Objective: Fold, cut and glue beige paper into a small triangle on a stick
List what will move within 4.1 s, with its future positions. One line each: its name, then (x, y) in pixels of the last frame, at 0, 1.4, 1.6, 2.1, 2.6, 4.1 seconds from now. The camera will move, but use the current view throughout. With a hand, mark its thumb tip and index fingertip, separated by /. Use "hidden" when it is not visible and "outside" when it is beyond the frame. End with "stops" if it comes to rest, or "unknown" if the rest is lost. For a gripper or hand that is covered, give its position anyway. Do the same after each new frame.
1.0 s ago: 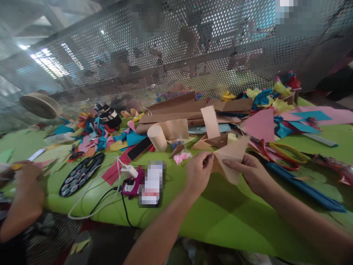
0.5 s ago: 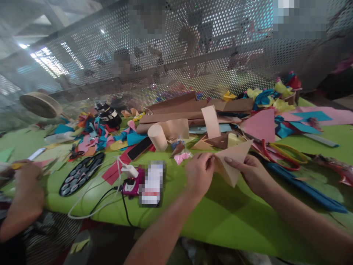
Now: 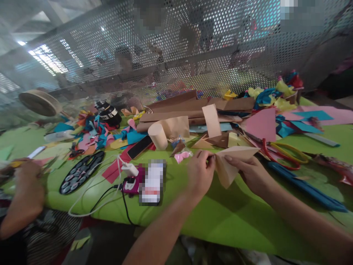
beige folded paper: (230, 160) (231, 152) (232, 151) (230, 152) (231, 150) (234, 147)
left hand: (212, 157)/(214, 160) (214, 158)/(216, 148) (214, 158)/(216, 145) (214, 160)/(217, 154) (215, 160)/(220, 160) (214, 158)/(213, 159)
right hand: (225, 157)/(223, 156) (222, 159)/(220, 158) (221, 161)/(221, 160) stops

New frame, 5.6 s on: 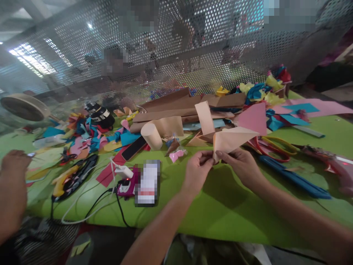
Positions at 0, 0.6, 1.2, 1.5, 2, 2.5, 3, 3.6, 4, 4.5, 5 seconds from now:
beige folded paper: (231, 141) (233, 144) (232, 146) (226, 145) (219, 153) (218, 156) stops
left hand: (216, 159)/(215, 155) (213, 162)/(212, 155) (214, 161)/(214, 157) (205, 158)/(207, 153) (199, 160)/(205, 155) (200, 161)/(207, 155) (199, 161)/(205, 152) (199, 160)/(205, 151) (199, 157)/(201, 155) (203, 155)/(201, 153) (206, 156)/(207, 156)
right hand: (216, 153)/(216, 159) (217, 150)/(220, 149) unknown

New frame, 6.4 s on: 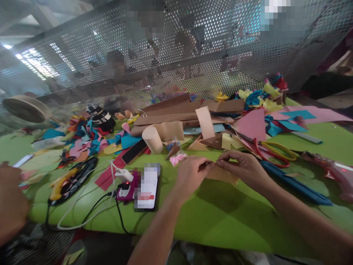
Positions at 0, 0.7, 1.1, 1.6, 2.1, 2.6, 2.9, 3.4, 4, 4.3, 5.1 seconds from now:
beige folded paper: (221, 173) (220, 171) (211, 156) (217, 157) (224, 171) (223, 169) (221, 168) (212, 160) (215, 155) (217, 153) (212, 152)
left hand: (210, 165)/(213, 167) (210, 163)/(213, 165) (201, 153)/(203, 157) (203, 153)/(205, 157) (211, 159)/(214, 163) (212, 157)/(213, 159) (210, 157)/(211, 158) (197, 151)/(201, 148) (210, 156)/(214, 152) (210, 157)/(214, 151) (205, 153)/(207, 149)
right hand: (215, 162)/(217, 165) (218, 158)/(217, 160) (222, 154)/(220, 142) (228, 151)/(223, 140) (221, 161)/(220, 161) (220, 161)/(215, 159) (221, 160)/(213, 158) (228, 163)/(211, 154) (219, 159)/(213, 155) (219, 159)/(213, 156) (219, 158)/(216, 155)

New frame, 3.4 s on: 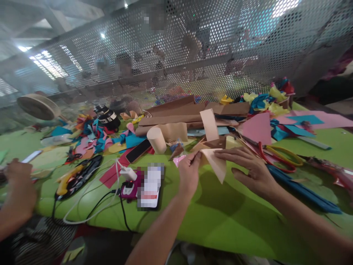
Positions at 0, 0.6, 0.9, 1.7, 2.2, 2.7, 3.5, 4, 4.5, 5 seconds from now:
beige folded paper: (216, 161) (219, 156) (222, 155) (216, 153) (218, 155) (223, 160) (225, 172) (226, 173) (215, 159) (211, 160)
left hand: (201, 152)/(205, 150) (215, 157)/(218, 153) (214, 158)/(218, 153) (209, 154)/(211, 150) (214, 157)/(217, 153) (219, 162)/(224, 156) (216, 164)/(222, 162) (219, 164)/(222, 164) (210, 155)/(210, 156) (204, 152)/(203, 154)
right hand: (232, 165)/(215, 155) (224, 161)/(217, 157) (224, 161)/(217, 157) (223, 160)/(221, 157) (222, 160)/(218, 160) (223, 160)/(219, 161) (222, 161)/(222, 163) (224, 159)/(221, 161) (221, 161)/(216, 164) (230, 150)/(227, 153)

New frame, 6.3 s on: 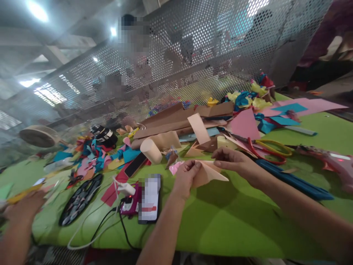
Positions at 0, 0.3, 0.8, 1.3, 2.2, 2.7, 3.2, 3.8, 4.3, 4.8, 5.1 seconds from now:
left hand: (203, 163)/(202, 164) (203, 163)/(204, 164) (203, 163)/(204, 163) (209, 164)/(211, 166) (202, 161)/(201, 164) (203, 161)/(201, 165) (200, 159)/(199, 164) (199, 159)/(198, 166) (200, 160)/(200, 165) (204, 162)/(203, 167) (205, 163)/(206, 168)
right hand: (213, 162)/(215, 162) (211, 165)/(217, 172) (211, 166)/(216, 168) (208, 165)/(216, 169) (209, 167)/(219, 168) (211, 169)/(216, 167) (209, 164)/(216, 166) (214, 169)/(214, 169) (209, 166)/(209, 167) (207, 168)/(210, 170) (208, 167)/(213, 172)

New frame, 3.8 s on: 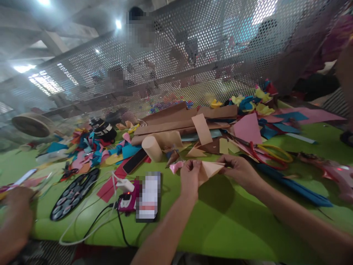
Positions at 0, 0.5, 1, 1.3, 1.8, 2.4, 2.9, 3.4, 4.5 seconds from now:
beige folded paper: (208, 170) (208, 170) (208, 173) (210, 178) (207, 172) (203, 169) (203, 169) (205, 172) (213, 170)
left hand: (202, 159)/(200, 166) (203, 161)/(203, 165) (207, 162)/(206, 168) (208, 163)/(208, 168) (205, 164)/(205, 168) (196, 159)/(198, 164) (200, 160)/(197, 164) (203, 161)/(199, 165) (213, 169)/(207, 174)
right hand: (216, 170)/(216, 170) (212, 167)/(212, 168) (210, 168)/(212, 171) (211, 168)/(215, 173) (213, 166)/(217, 169) (214, 166)/(218, 167) (222, 156)/(217, 158) (221, 160)/(223, 160) (214, 164)/(218, 169)

